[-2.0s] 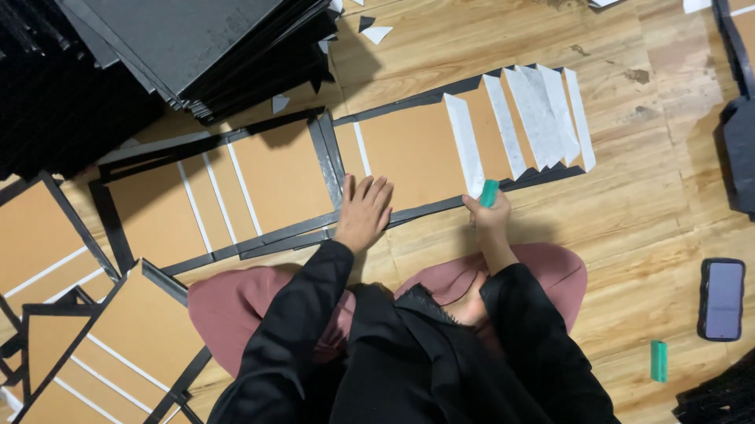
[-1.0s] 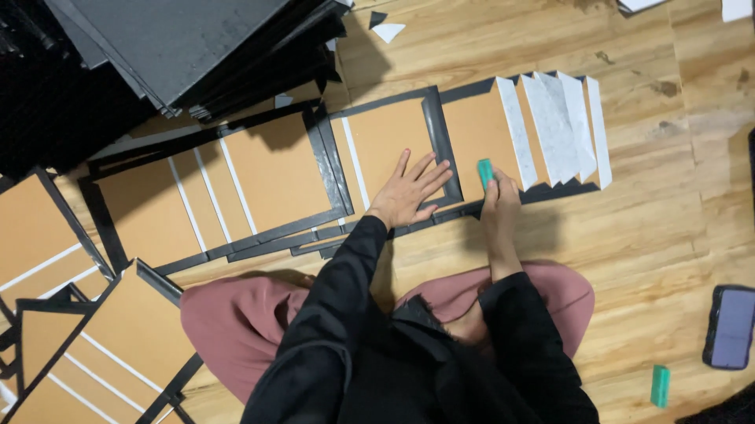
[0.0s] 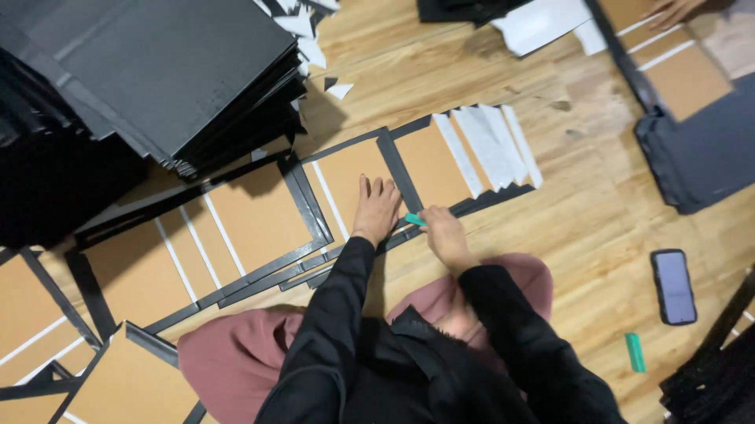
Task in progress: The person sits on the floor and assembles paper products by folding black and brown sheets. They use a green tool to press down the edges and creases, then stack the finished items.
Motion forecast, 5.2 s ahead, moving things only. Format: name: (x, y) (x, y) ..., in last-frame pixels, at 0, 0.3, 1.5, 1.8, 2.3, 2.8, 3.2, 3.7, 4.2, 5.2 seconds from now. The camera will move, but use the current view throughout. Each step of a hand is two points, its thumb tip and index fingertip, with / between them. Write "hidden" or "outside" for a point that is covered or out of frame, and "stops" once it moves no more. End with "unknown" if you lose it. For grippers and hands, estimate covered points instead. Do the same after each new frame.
green creasing tool: (415, 219) (415, 238) (415, 256) (421, 257) (424, 268) stops
black-edged brown cover 1: (201, 246) (201, 246) (201, 246) (201, 246) (196, 244) (192, 250) (192, 250) (212, 247) (195, 246) (306, 225)
left hand: (398, 212)/(396, 194) (366, 269)/(365, 243) (353, 316)/(347, 315) (361, 311)/(352, 305) (239, 249)/(210, 252) (248, 247)/(209, 253) (248, 242)/(209, 252) (259, 253)/(221, 251) (249, 252)/(210, 255) (196, 257)/(166, 276)
right hand: (418, 228)/(421, 220) (427, 248)/(424, 238) (426, 273)/(426, 260) (430, 270)/(429, 260) (333, 256)/(329, 247) (274, 234)/(292, 226) (264, 235)/(286, 220) (309, 215)/(326, 205) (287, 223)/(314, 211) (394, 202)/(410, 187)

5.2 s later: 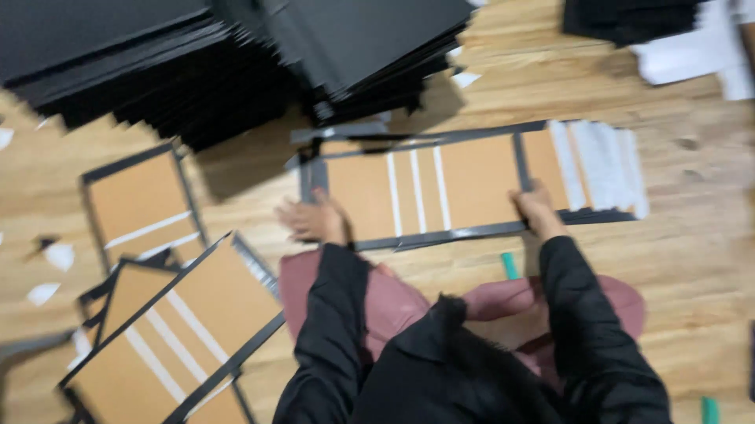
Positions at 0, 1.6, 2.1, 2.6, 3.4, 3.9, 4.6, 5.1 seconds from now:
green creasing tool: (510, 266) (510, 266) (510, 266) hidden hidden (517, 246) (574, 239) (560, 241)
black-edged brown cover 1: (418, 191) (514, 190) (484, 21) (380, 16) stops
black-edged brown cover 3: (545, 165) (545, 165) (545, 165) (462, 178) (381, 192) (372, 200) stops
left hand: (320, 191)/(291, 200) (390, 199)/(383, 188) unknown
right hand: (505, 191)/(522, 182) (580, 220)/(598, 230) (508, 77)/(494, 41) (450, 106)/(437, 79) (504, 276)/(499, 249) (522, 242)/(532, 223) (571, 228)/(562, 215) (554, 228)/(548, 216)

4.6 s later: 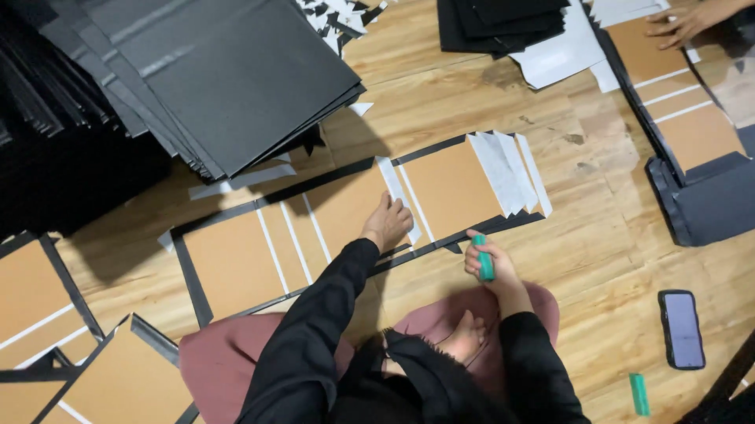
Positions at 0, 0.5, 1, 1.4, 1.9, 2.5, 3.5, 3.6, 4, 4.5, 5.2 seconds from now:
green creasing tool: (484, 258) (479, 257) (484, 251) (480, 245) (476, 241) (479, 246) (474, 258) (476, 257) (480, 251) (375, 196) (382, 255)
black-edged brown cover 3: (295, 241) (299, 239) (304, 228) (307, 226) (308, 216) (314, 225) (299, 250) (298, 248) (294, 252) (282, 248) (280, 252)
left hand: (401, 229)/(407, 220) (407, 222)/(422, 214) (408, 218)/(419, 216) (412, 217)/(418, 217) (413, 203)/(426, 202) (391, 184)/(404, 179) (386, 232)/(395, 233) (383, 231)/(396, 233) (375, 259)/(396, 227) (377, 250)/(382, 227) (370, 243)/(381, 216)
right hand: (478, 248)/(470, 235) (466, 249)/(460, 236) (464, 248)/(459, 234) (463, 246)/(459, 233) (462, 247)/(459, 233) (461, 250)/(459, 236) (460, 252)/(467, 237) (462, 251)/(469, 236) (473, 243)/(477, 233) (384, 208)/(385, 197) (400, 266)/(395, 254)

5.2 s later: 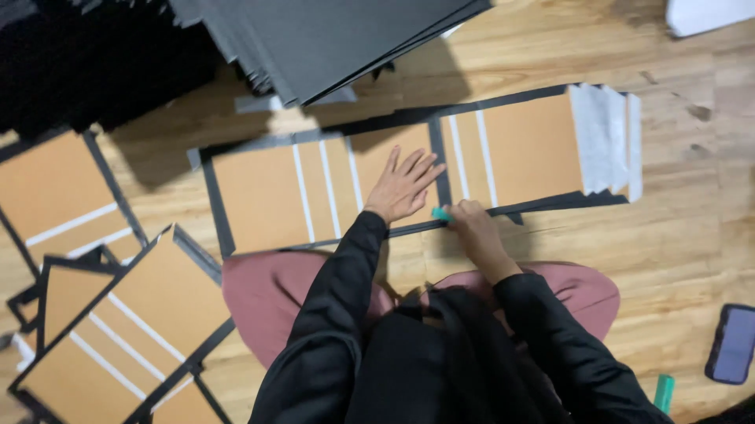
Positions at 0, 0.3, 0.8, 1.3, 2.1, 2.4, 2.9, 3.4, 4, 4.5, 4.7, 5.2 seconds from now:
green creasing tool: (442, 214) (586, 194) (586, 179) (552, 186) (505, 95) (514, 197) (587, 174) (566, 152) (534, 166) (567, 153) (527, 132) (520, 189)
black-edged brown cover 3: (329, 188) (337, 193) (373, 174) stops
black-edged brown cover 4: (521, 151) (521, 151) (478, 150) (458, 148) (461, 153) (468, 150) (468, 157) (450, 154) (421, 151) stops
black-edged brown cover 5: hidden hidden (577, 136) (577, 136) (577, 136) (577, 136) (577, 136) (532, 153) (500, 151) (490, 147) (483, 147) (478, 151)
left hand: (425, 193)/(445, 165) (446, 174)/(443, 157) (488, 192)/(496, 163) (516, 177)/(543, 167) (508, 185)/(518, 166) (503, 175)/(538, 155) (507, 189)/(531, 168) (488, 190)/(497, 168) (525, 164)/(571, 135) (511, 183)/(532, 157) (509, 177)/(516, 160) (504, 170)/(508, 162)
right hand: (450, 223)/(449, 209) (579, 198)/(577, 197) (569, 179)/(578, 180) (536, 195)/(549, 195) (508, 112)/(513, 100) (517, 206)/(522, 193) (581, 168)/(582, 175) (557, 157)/(565, 159) (520, 170)/(528, 171) (562, 160)/(573, 147) (523, 135)/(529, 125) (521, 194)/(528, 186)

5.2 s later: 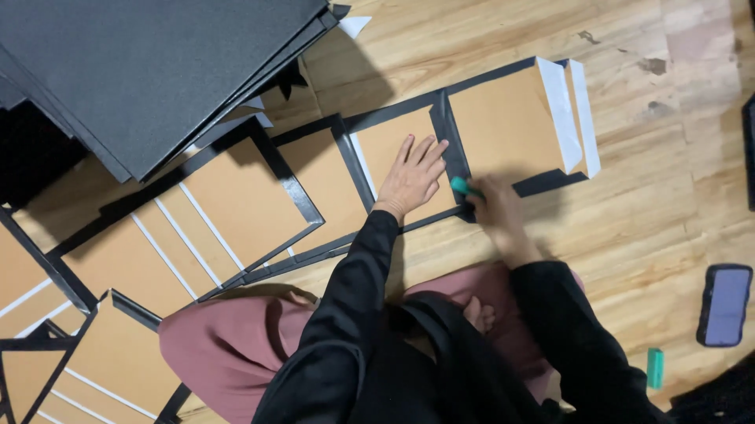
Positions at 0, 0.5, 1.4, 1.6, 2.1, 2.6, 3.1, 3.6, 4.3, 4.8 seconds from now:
green creasing tool: (465, 188) (565, 160) (533, 173) (534, 181) (500, 141) (494, 149) (546, 177) (594, 165) (582, 166) (541, 70)
black-edged brown cover 5: (401, 163) (397, 165) (354, 181) stops
black-edged brown cover 6: (507, 127) (507, 127) (457, 145) (451, 145) (442, 143) (442, 145) (430, 151) (419, 157) stops
black-edged brown cover 7: (580, 118) (580, 118) (580, 118) (580, 118) (580, 118) (580, 118) (580, 118) (530, 135) (515, 128) (506, 129)
left hand: (437, 175)/(440, 166) (451, 194)/(467, 171) (491, 160)/(546, 138) (495, 177)/(522, 147) (482, 179)/(490, 159) (475, 169)/(482, 156) (452, 180)/(468, 154) (501, 174)/(518, 161) (537, 160)/(563, 143) (536, 162)/(544, 148)
right hand: (466, 194)/(472, 183) (569, 177)/(561, 173) (507, 188)/(519, 169) (519, 191)/(523, 177) (493, 142)/(501, 132) (490, 153)/(503, 144) (547, 196)/(551, 192) (573, 168)/(597, 174) (581, 174)/(586, 168) (539, 82)/(545, 67)

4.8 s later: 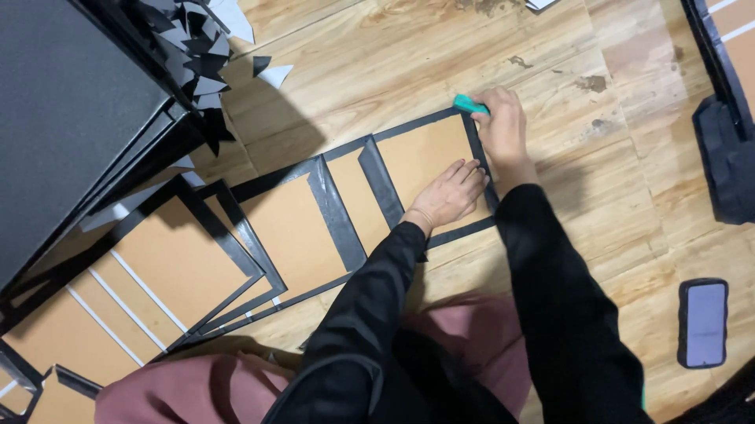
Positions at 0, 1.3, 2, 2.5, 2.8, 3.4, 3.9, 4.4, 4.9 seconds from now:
green creasing tool: (471, 105) (511, 140) (492, 254) (493, 231) (493, 261) (508, 272) stops
black-edged brown cover 3: (127, 309) (127, 309) (127, 309) (127, 309) (127, 309) (133, 296) (137, 298) (270, 238) (241, 247)
black-edged brown cover 7: (431, 174) (425, 182) (423, 195) (422, 189) (423, 199) (365, 261) stops
left hand: (476, 198)/(484, 182) (469, 223)/(484, 206) (460, 227)/(480, 209) (463, 235)/(482, 211) (459, 241)/(477, 220) (80, 319)/(31, 324) (72, 355)/(31, 358) (120, 305)/(84, 308) (131, 286)/(112, 299)
right hand: (469, 117)/(473, 102) (499, 150)/(512, 133) (490, 266)/(494, 251) (492, 234)/(497, 223) (495, 279)/(500, 264) (339, 231)/(349, 222) (217, 251)/(259, 234) (355, 216)/(398, 203) (323, 243)/(353, 227)

